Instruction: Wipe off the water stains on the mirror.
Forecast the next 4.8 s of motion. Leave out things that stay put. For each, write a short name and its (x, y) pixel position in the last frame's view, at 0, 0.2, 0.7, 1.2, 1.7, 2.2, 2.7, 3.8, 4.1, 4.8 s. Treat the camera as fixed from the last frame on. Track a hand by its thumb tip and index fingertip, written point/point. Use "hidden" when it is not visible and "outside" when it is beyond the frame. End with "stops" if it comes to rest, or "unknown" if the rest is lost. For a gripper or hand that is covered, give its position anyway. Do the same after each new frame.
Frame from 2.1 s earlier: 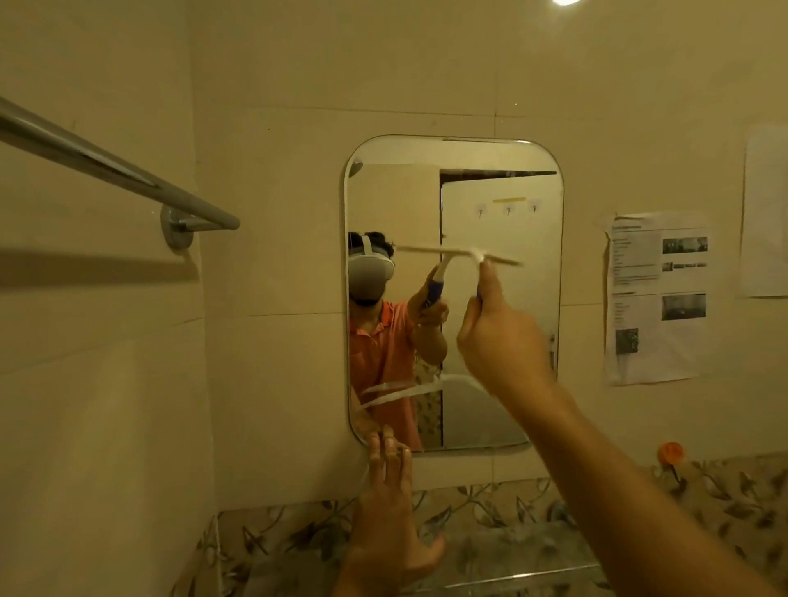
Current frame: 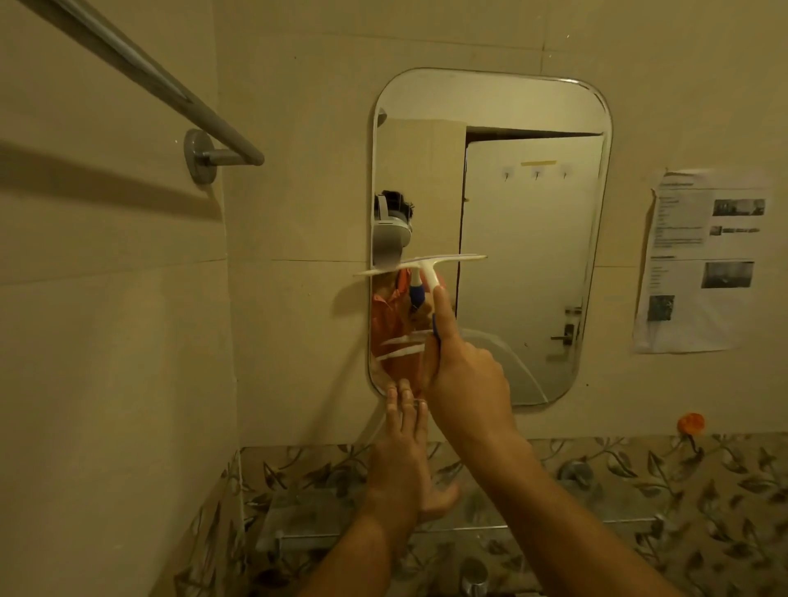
white and blue squeegee: (431, 278) (434, 309) (437, 360) (435, 385) (433, 384) (433, 366) (426, 401) (436, 399) (450, 365) (437, 403)
left hand: (387, 479)/(347, 419) (467, 476)/(439, 404) (405, 440)/(406, 406) (360, 317)/(357, 280) (362, 315)/(372, 271) (361, 325)/(371, 272) (375, 328)/(368, 273) (374, 331)/(364, 279) (366, 314)/(363, 279) (378, 327)/(362, 281)
right hand: (425, 345)/(453, 284) (423, 378)/(457, 320) (425, 436)/(459, 381) (425, 460)/(461, 406) (426, 451)/(462, 400) (423, 440)/(449, 382) (418, 471)/(451, 421) (427, 458)/(453, 402) (440, 421)/(467, 372) (427, 468)/(456, 417)

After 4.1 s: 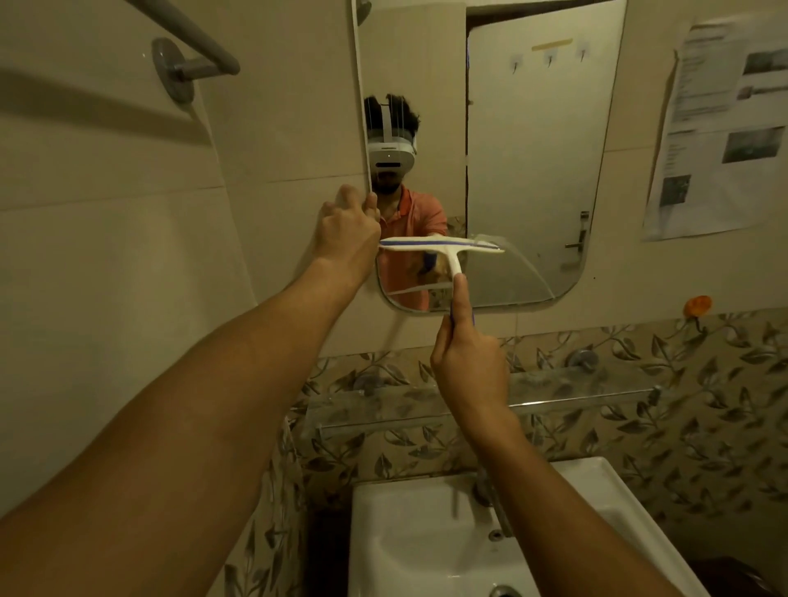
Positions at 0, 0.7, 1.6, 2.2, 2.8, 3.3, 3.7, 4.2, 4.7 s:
white and blue squeegee: (454, 265) (445, 303) (511, 274) (507, 251) (521, 330) (558, 256) (553, 329) (585, 287) (573, 298)
left hand: (370, 227)/(363, 193) (384, 240)/(362, 195) stops
right hand: (448, 317)/(471, 270) (441, 360)/(463, 313) (505, 329)/(528, 275) (502, 300)/(525, 247) (513, 375)/(532, 328) (557, 299)/(570, 248) (553, 361)/(564, 317) (588, 325)/(597, 280) (575, 347)/(591, 296)

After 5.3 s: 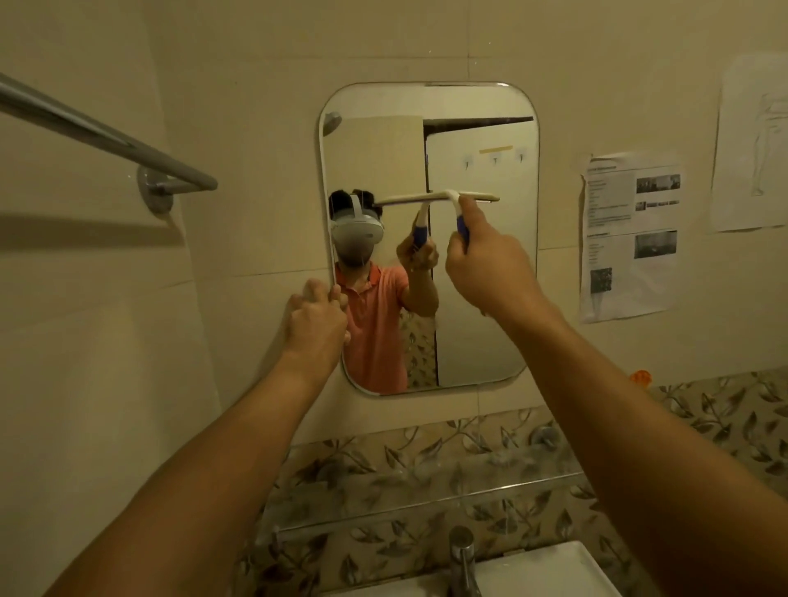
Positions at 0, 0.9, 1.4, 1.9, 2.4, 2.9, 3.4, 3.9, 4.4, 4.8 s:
white and blue squeegee: (458, 206) (441, 393) (406, 168) (379, 147) (377, 264) (386, 334) (387, 387) (436, 383) (441, 125) (422, 102)
left hand: (346, 330)/(327, 288) (345, 331)/(328, 288) (336, 333)/(327, 298) (343, 336)/(331, 282) (281, 264)/(283, 232) (340, 275)/(326, 218) (344, 287)/(327, 221) (343, 286)/(325, 222) (334, 274)/(322, 228) (337, 275)/(321, 219)
right hand: (454, 231)/(463, 189) (444, 442)/(460, 390) (404, 199)/(407, 149) (377, 196)/(386, 128) (375, 322)/(389, 260) (393, 405)/(403, 336) (396, 456)/(407, 387) (434, 420)/(446, 367) (433, 153)/(441, 109) (420, 140)/(421, 87)

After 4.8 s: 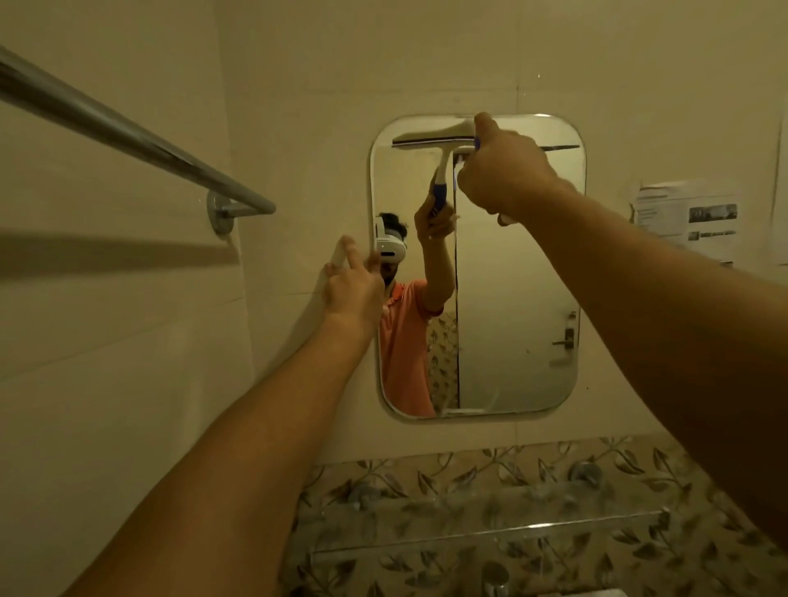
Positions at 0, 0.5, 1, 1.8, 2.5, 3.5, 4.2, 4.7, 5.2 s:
white and blue squeegee: (478, 134) (476, 259) (474, 384) (506, 428) (538, 141) (524, 380) (513, 452) (572, 266) (561, 179)
right hand: (475, 170)/(476, 120) (478, 299)/(483, 245) (482, 439)/(494, 379) (507, 475)/(518, 418) (537, 165)/(543, 117) (524, 427)/(540, 376) (505, 511)/(526, 458) (566, 300)/(584, 256) (559, 213)/(570, 165)

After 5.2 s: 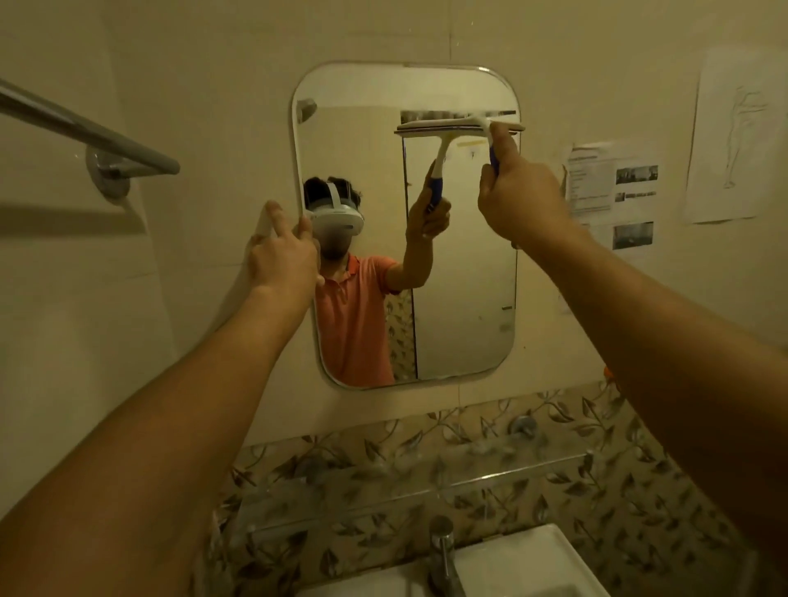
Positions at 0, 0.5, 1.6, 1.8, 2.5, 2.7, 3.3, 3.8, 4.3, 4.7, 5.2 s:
white and blue squeegee: (490, 134) (488, 309) (526, 274) (519, 306) (415, 413) (401, 416) (391, 140) (368, 138) (379, 252) (379, 336) (406, 404)
left hand: (319, 275)/(303, 209) (319, 279)/(304, 211) (320, 278)/(304, 212) (318, 276)/(304, 210) (319, 277)/(304, 211) (321, 278)/(304, 212) (311, 278)/(300, 215) (314, 281)/(295, 211) (269, 255)/(294, 195) (279, 271)/(306, 206) (274, 266)/(303, 203)
right hand: (489, 171)/(499, 119) (486, 357)/(504, 309) (520, 312)/(540, 274) (509, 346)/(528, 308) (401, 458)/(429, 414) (393, 467)/(416, 415) (387, 178)/(401, 122) (367, 195)/(377, 123) (375, 319)/(396, 252) (388, 411)/(397, 342) (403, 463)/(425, 402)

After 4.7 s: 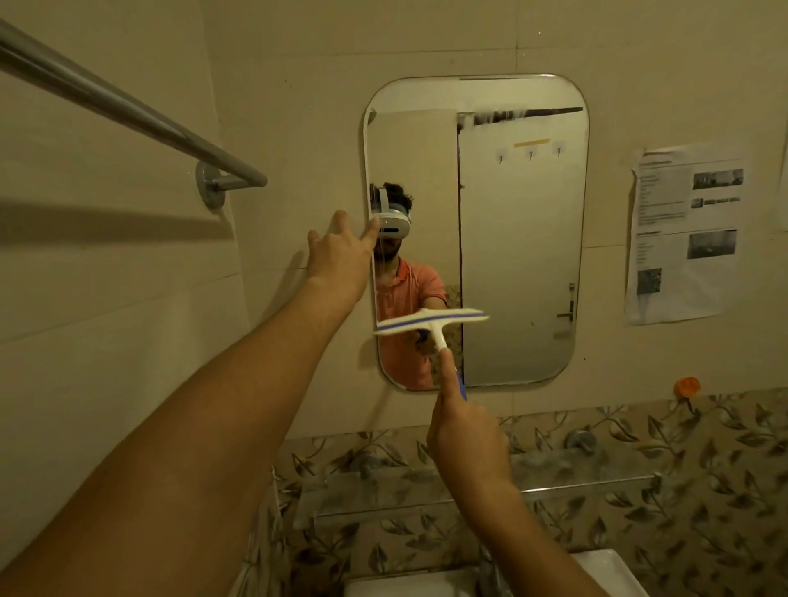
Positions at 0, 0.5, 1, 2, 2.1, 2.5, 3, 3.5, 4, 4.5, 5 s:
white and blue squeegee: (440, 338) (465, 407) (435, 145) (408, 210) (407, 220) (406, 261) (413, 332) (420, 382) (466, 413) (500, 308) (455, 95)
left hand: (346, 275)/(372, 214) (342, 270)/(371, 212) (343, 258)/(347, 179) (325, 204)/(351, 148) (331, 212)/(357, 155) (345, 218)/(364, 167) (367, 239)/(364, 170) (386, 267)/(367, 168) (386, 263)/(369, 166) stops
right hand: (446, 412)/(458, 345) (461, 464)/(484, 406) (433, 194)/(452, 137) (404, 274)/(419, 212) (408, 283)/(421, 219) (406, 333)/(425, 262) (429, 406)/(433, 339) (434, 454)/(440, 394) (489, 482)/(481, 418) (496, 363)/(516, 304) (451, 120)/(459, 70)

